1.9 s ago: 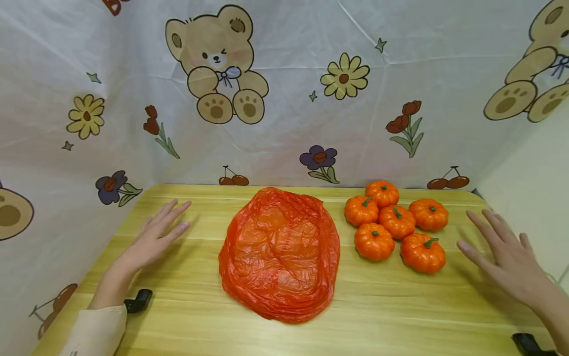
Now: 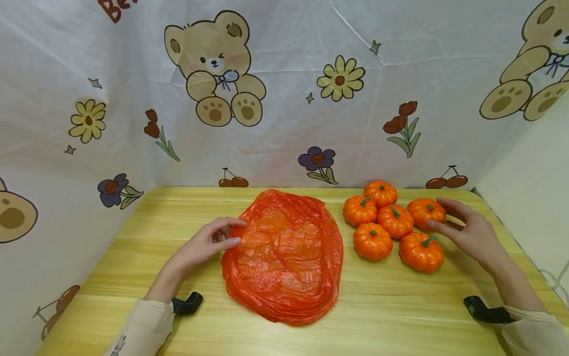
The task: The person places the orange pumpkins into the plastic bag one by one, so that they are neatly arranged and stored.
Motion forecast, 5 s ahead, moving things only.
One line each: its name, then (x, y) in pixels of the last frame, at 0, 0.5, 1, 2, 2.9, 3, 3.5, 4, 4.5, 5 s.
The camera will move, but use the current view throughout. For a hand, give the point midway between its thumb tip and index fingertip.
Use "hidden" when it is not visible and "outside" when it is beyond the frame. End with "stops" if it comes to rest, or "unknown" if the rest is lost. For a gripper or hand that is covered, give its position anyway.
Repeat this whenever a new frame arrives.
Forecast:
small orange pumpkin: (426, 214) (426, 212) (430, 211) (417, 196) (357, 185) (347, 185) (313, 190) (268, 200) (259, 216) (255, 234)
right hand: (439, 211) (432, 210) (437, 208) (424, 194) (362, 182) (353, 182) (317, 187) (271, 198) (260, 215) (255, 233)

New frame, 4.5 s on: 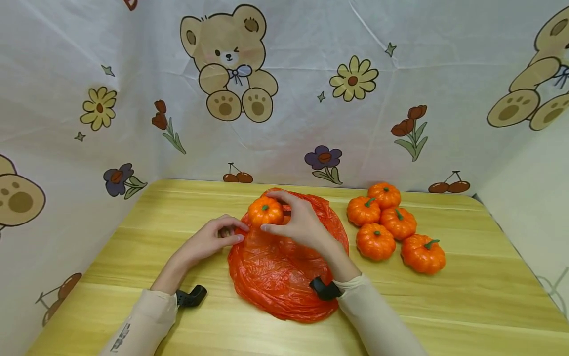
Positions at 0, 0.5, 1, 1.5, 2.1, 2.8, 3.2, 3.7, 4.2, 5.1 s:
small orange pumpkin: (265, 213) (260, 230) stops
small orange pumpkin: (423, 254) (423, 254) (423, 254) (423, 254) (423, 254) (423, 254) (423, 254) (423, 254) (423, 254) (435, 252)
right hand: (267, 211) (261, 229) (260, 231) (274, 216) (318, 214) (368, 219) (411, 227) (446, 233) (442, 239) (426, 253)

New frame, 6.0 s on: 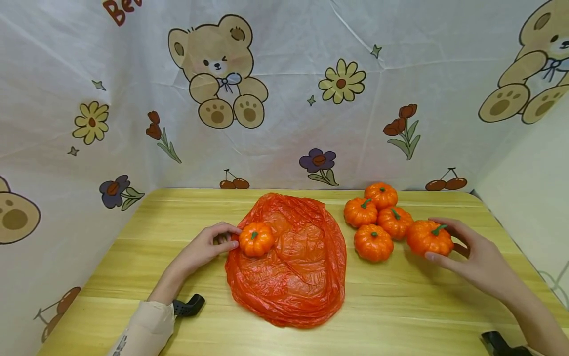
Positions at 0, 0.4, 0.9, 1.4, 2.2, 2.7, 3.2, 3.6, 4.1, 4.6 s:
small orange pumpkin: (429, 239) (423, 235) (396, 229) (356, 229) (304, 225) (285, 242) (266, 262) (264, 268) (260, 272) (258, 273)
right hand: (434, 238) (426, 232) (398, 227) (360, 226) (305, 223) (288, 242) (269, 262) (266, 270) stops

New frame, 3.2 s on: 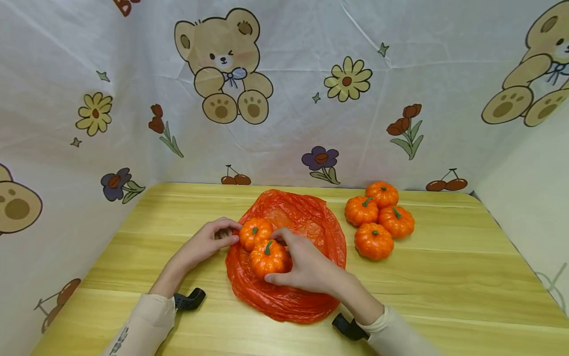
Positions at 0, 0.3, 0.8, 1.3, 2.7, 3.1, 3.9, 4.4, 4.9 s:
small orange pumpkin: (269, 258) (266, 264) (262, 267) stops
right hand: (271, 258) (268, 266) (264, 268) (265, 268) (350, 230) (380, 224) (396, 234) (381, 247) (378, 250)

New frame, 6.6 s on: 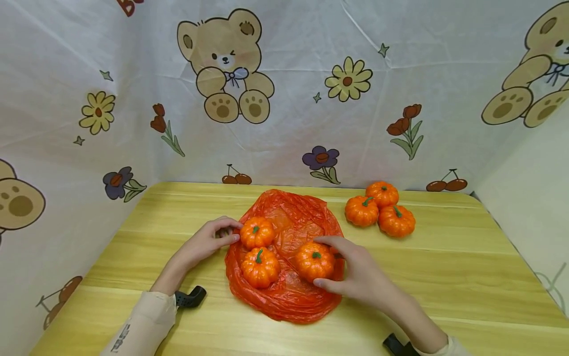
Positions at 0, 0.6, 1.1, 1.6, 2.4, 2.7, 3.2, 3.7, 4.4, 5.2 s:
small orange pumpkin: (315, 261) (299, 271) stops
right hand: (317, 262) (301, 274) (298, 275) (307, 261) (350, 223) (376, 209) (414, 198) (408, 207) (401, 216) (406, 212)

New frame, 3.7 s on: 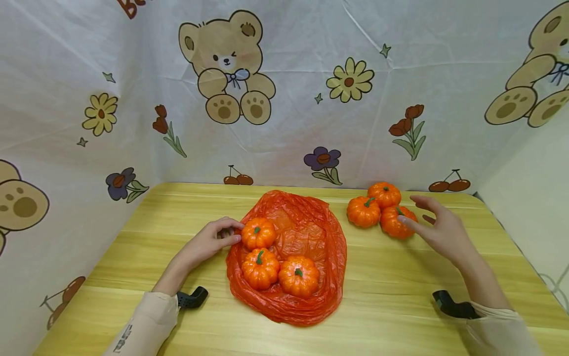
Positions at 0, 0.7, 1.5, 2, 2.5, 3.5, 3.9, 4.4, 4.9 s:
small orange pumpkin: (398, 222) (398, 221) (404, 215) (399, 210) (382, 212) (320, 226) (303, 230) (296, 236) (292, 238)
right hand: (411, 208) (403, 217) (409, 213) (404, 208) (385, 211) (321, 224) (305, 231) (297, 236) (295, 236)

